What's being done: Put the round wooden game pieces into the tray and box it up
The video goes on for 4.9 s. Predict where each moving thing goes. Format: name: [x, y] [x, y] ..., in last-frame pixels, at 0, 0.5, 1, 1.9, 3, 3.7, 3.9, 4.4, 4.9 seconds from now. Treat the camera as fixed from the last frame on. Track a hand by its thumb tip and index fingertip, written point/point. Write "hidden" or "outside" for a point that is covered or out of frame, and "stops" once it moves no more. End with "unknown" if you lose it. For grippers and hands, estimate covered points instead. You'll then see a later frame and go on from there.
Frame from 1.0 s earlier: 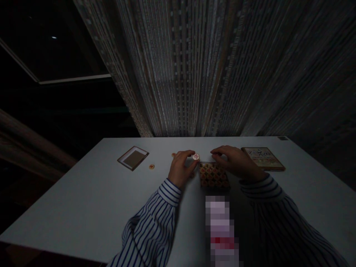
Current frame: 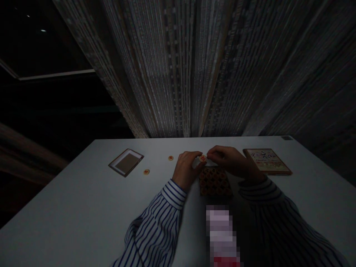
round wooden game piece: [203, 159] [203, 159] [204, 158] [201, 160] [200, 161] [201, 166] hidden hidden hidden
left hand: [204, 162]/[203, 155] [205, 164]/[204, 156] [200, 157]/[202, 156] [200, 159]/[200, 159] [198, 160]/[200, 159] [192, 162]/[194, 159] [191, 164]/[193, 161] stops
right hand: [208, 156]/[207, 158] [206, 158]/[206, 159] [207, 158]/[206, 160] [202, 163]/[199, 160] [201, 164]/[199, 161] [202, 167]/[201, 165] [201, 168]/[203, 168] stops

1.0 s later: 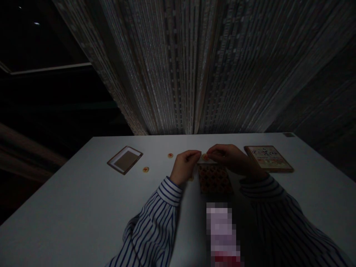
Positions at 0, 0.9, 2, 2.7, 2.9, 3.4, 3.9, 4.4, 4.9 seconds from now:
round wooden game piece: [205, 156] [201, 157] [201, 159] [202, 164] hidden hidden hidden hidden hidden
left hand: [201, 155]/[202, 154] [201, 157]/[201, 156] [199, 158]/[200, 156] [192, 160]/[195, 156] [192, 162]/[193, 158] stops
right hand: [208, 155]/[207, 157] [203, 161]/[199, 158] [202, 162]/[200, 159] [202, 165]/[202, 163] [201, 165]/[203, 166] stops

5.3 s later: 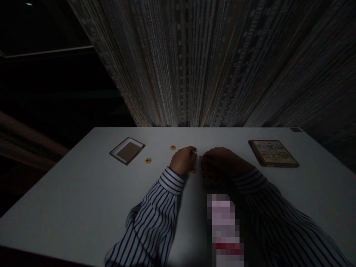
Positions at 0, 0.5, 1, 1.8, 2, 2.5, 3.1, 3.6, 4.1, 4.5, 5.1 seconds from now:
round wooden game piece: [194, 171] [194, 171] [194, 171] [193, 170] [193, 170] [193, 170] [193, 170] [193, 170] [195, 167] [195, 166] [192, 164]
left hand: [195, 154]/[196, 150] [195, 154]/[196, 150] [195, 154]/[197, 150] [198, 158]/[198, 153] [195, 161]/[195, 156] [192, 170]/[191, 165] [192, 174]/[192, 165] [194, 172]/[193, 165] [195, 171]/[193, 162] [196, 171]/[193, 164] [193, 168]/[188, 160]
right hand: [206, 159]/[206, 160] [211, 156]/[207, 155] [212, 156]/[210, 156] [218, 173]/[215, 169] [222, 178]/[218, 172] [220, 202]/[213, 179] [220, 195]/[213, 179] [219, 194]/[212, 182] [220, 194]/[213, 182] [221, 192]/[212, 186] [220, 190]/[212, 183]

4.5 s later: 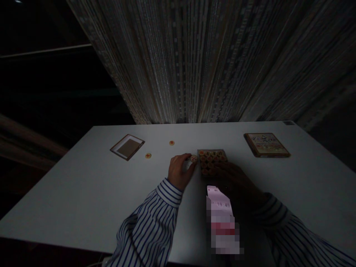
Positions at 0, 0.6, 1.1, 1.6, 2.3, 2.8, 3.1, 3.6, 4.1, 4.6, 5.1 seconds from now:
round wooden game piece: [193, 158] [190, 155] [197, 146] [211, 136] [212, 137] [210, 139] [210, 139] [211, 140] [210, 141] [209, 144] [211, 148]
left hand: [194, 163]/[191, 156] [191, 159]/[186, 152] [197, 151]/[193, 142] [211, 141]/[206, 131] [208, 138]/[208, 135] [209, 138]/[209, 138] [209, 139]/[209, 138] [209, 139]/[209, 139] [209, 141]/[208, 140] [201, 139]/[202, 138] [199, 147]/[200, 144]
right hand: [218, 181]/[210, 176] [217, 179]/[210, 173] [223, 166]/[218, 160] [220, 137]/[217, 135] [216, 135]/[214, 136] [215, 138]/[210, 139] [214, 139]/[209, 139] [213, 143]/[209, 138] [212, 145]/[209, 139] [211, 148]/[208, 143] [212, 150]/[209, 147]

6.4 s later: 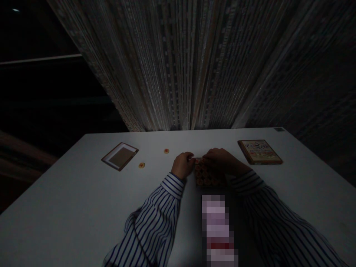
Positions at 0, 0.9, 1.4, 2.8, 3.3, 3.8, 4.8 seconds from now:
left hand: [193, 159]/[193, 155] [194, 160]/[193, 156] [194, 160]/[194, 157] [190, 155]/[192, 156] [186, 159]/[187, 162] [176, 169]/[178, 171] [142, 180]/[143, 178]
right hand: [204, 161]/[204, 161] [205, 161]/[204, 161] [206, 162]/[204, 161] [208, 153]/[206, 155] [209, 155]/[207, 157] [202, 158]/[201, 159] [167, 166]/[167, 163]

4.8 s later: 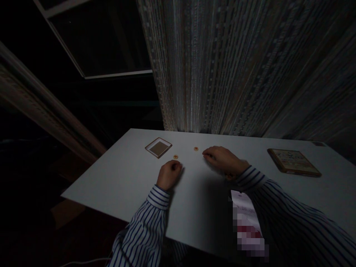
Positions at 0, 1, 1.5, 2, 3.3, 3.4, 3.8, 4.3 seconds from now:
round wooden game piece: [176, 156] [175, 157] [176, 157] [176, 157] [184, 155] [186, 155] [199, 155] [212, 154]
left hand: [181, 166]/[180, 165] [176, 159]/[173, 153] [176, 158]/[175, 154] [176, 157]/[176, 154] [184, 157]/[183, 151] [186, 157]/[186, 151] [200, 158]/[199, 151] [213, 158]/[213, 150]
right hand: [205, 156]/[202, 156] [185, 160]/[184, 157] [182, 159]/[180, 158] [183, 159]/[181, 159] [202, 152]/[195, 150] [204, 152]/[198, 149] [217, 154]/[211, 151] [231, 153]/[224, 150]

